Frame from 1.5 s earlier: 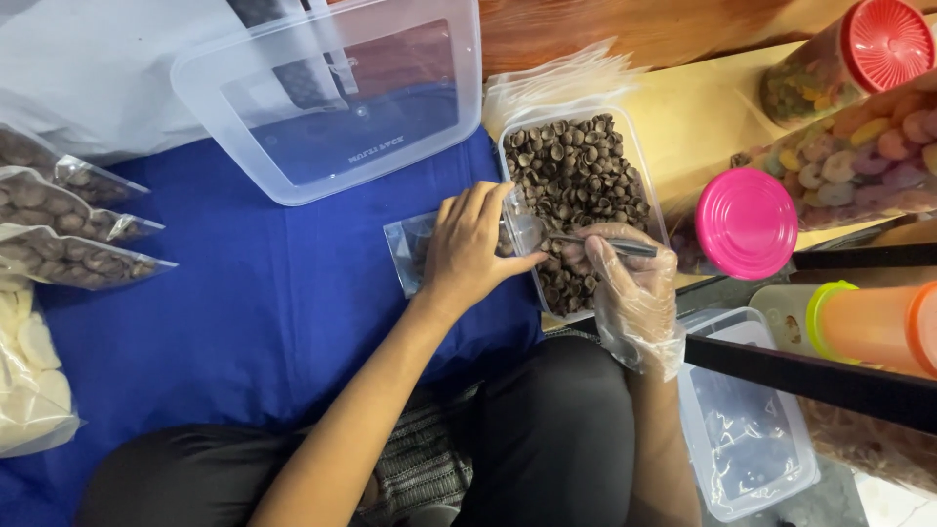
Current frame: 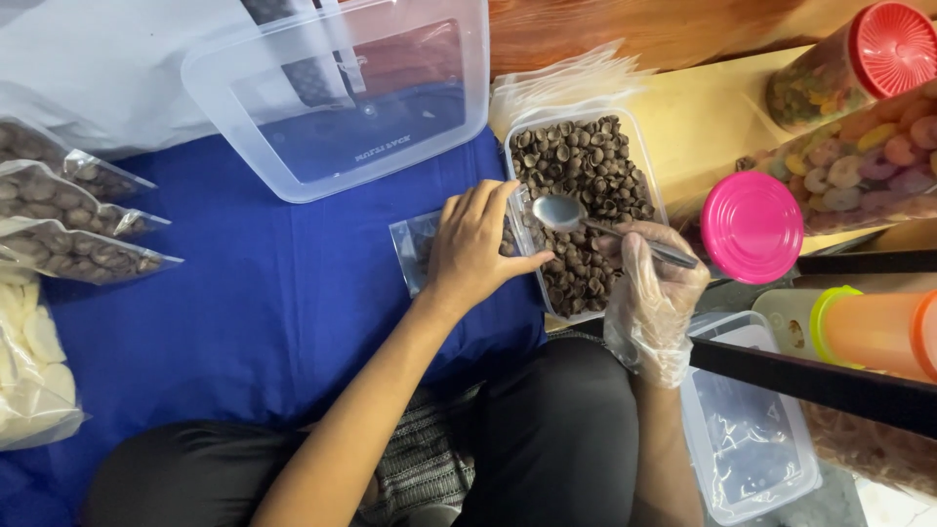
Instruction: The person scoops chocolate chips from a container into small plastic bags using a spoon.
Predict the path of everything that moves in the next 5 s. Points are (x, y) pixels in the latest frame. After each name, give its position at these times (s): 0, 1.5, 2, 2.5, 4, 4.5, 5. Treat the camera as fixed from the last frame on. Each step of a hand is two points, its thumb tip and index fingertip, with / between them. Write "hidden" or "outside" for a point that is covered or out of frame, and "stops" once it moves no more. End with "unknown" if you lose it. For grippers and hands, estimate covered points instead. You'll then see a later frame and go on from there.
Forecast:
metal spoon: (609, 230) (609, 214) (599, 213) (592, 222) hidden (586, 254) (586, 254)
small clear zip bag: (442, 244) (443, 245) (447, 246) (445, 246) (391, 219) (357, 240) (376, 257)
left hand: (550, 261)/(519, 185) (545, 260)/(517, 188) (543, 266)/(520, 193) (541, 264)/(517, 193) (371, 222)/(370, 190) (322, 195)/(320, 210) (354, 213)/(342, 223)
right hand: (629, 230)/(621, 229) (622, 211)/(617, 207) (606, 220)/(623, 210) (622, 237)/(643, 224) (438, 186)/(448, 187) (403, 221)/(404, 226) (412, 219)/(422, 233)

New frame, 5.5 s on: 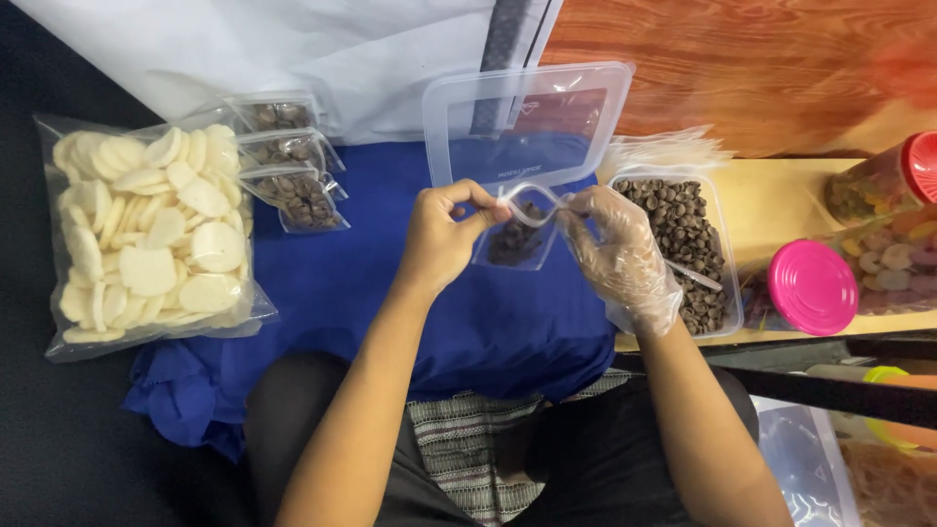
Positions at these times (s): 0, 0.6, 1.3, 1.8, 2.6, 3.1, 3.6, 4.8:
small clear zip bag: (521, 228) (523, 235) (531, 216) (531, 236) (528, 232) (532, 217) (532, 243) (577, 250)
left hand: (514, 209)/(502, 210) (528, 211)/(517, 212) (516, 197)/(504, 199) (542, 209)/(531, 209) (532, 206)/(525, 205) (521, 195)/(509, 194) (544, 206)/(536, 206) (598, 258)/(615, 202)
right hand: (561, 209)/(561, 209) (554, 217)/(555, 215) (564, 197)/(559, 200) (550, 214)/(549, 213) (550, 214)/(548, 214) (563, 206)/(563, 204) (552, 226)/(551, 233) (612, 218)/(603, 219)

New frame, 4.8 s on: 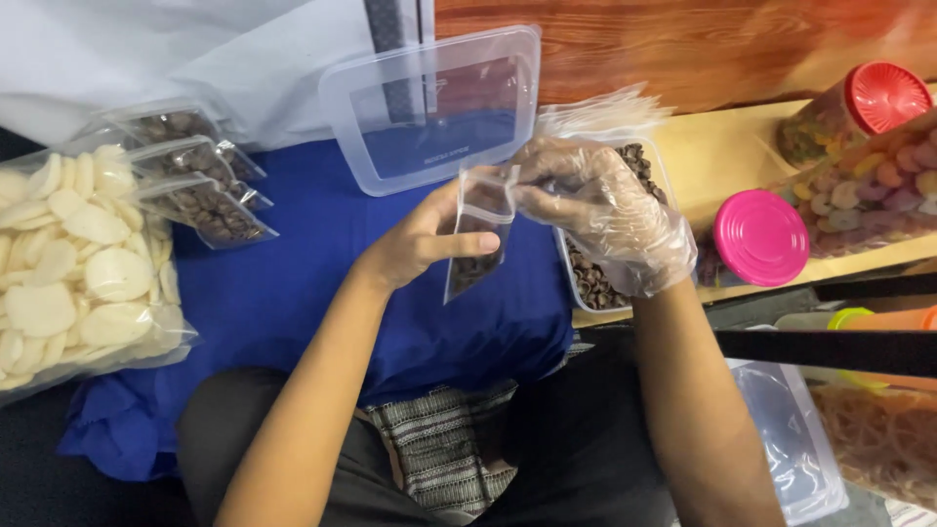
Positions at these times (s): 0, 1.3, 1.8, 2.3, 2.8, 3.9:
metal spoon: hidden (620, 228) (620, 229) (620, 203) (650, 218) (625, 228)
small clear zip bag: (479, 231) (522, 231) stops
left hand: (501, 237)/(519, 175) (575, 264)/(570, 207) (571, 263)/(562, 207) stops
right hand: (503, 193)/(498, 194) (661, 249)/(654, 233) (654, 245)/(641, 230) (622, 206)/(623, 192) (664, 212)/(653, 216) (642, 219)/(630, 224)

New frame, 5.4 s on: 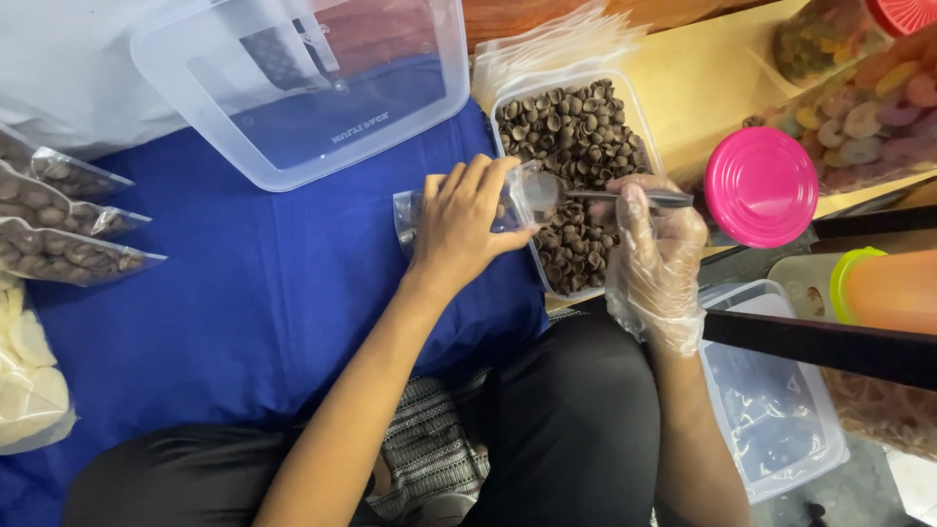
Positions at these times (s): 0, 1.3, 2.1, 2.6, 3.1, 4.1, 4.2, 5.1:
right hand: (629, 183)/(607, 192) (601, 193)/(589, 195) (604, 187)/(589, 188) (614, 186)/(601, 189) (603, 184)/(590, 188) (621, 188)/(608, 188) (623, 186)/(610, 186) (610, 184)/(592, 183)

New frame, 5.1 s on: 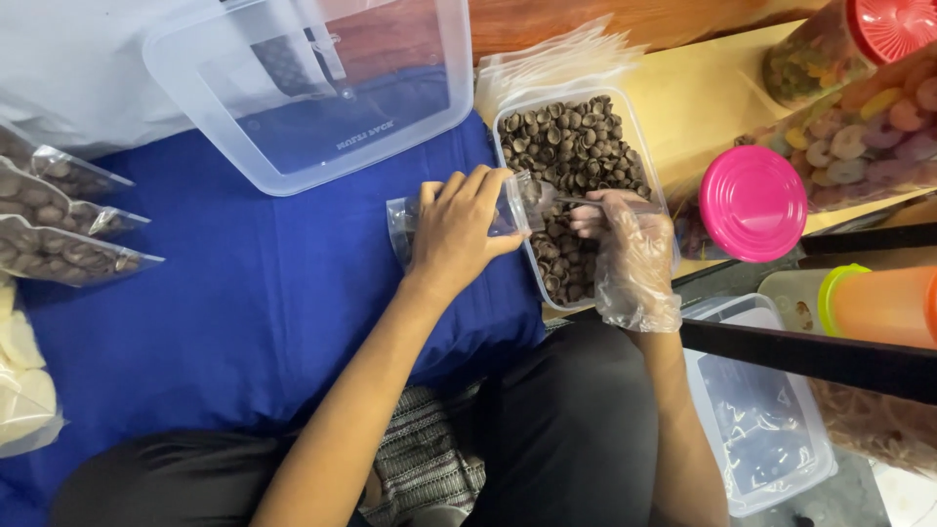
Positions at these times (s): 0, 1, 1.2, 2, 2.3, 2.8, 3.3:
metal spoon: (589, 202) (611, 205) (624, 207) (596, 215) (604, 209) (614, 217) (612, 219)
left hand: (518, 239)/(509, 180) (521, 240)/(509, 179) (521, 240)/(509, 179) (528, 245)/(516, 181) (528, 243)/(516, 179) (530, 248)/(520, 180) (534, 250)/(521, 182)
right hand: (608, 197)/(591, 195) (633, 197)/(619, 198) (652, 200)/(636, 199) (608, 208)/(590, 211) (622, 211)/(603, 205) (641, 207)/(616, 213) (647, 208)/(625, 215)

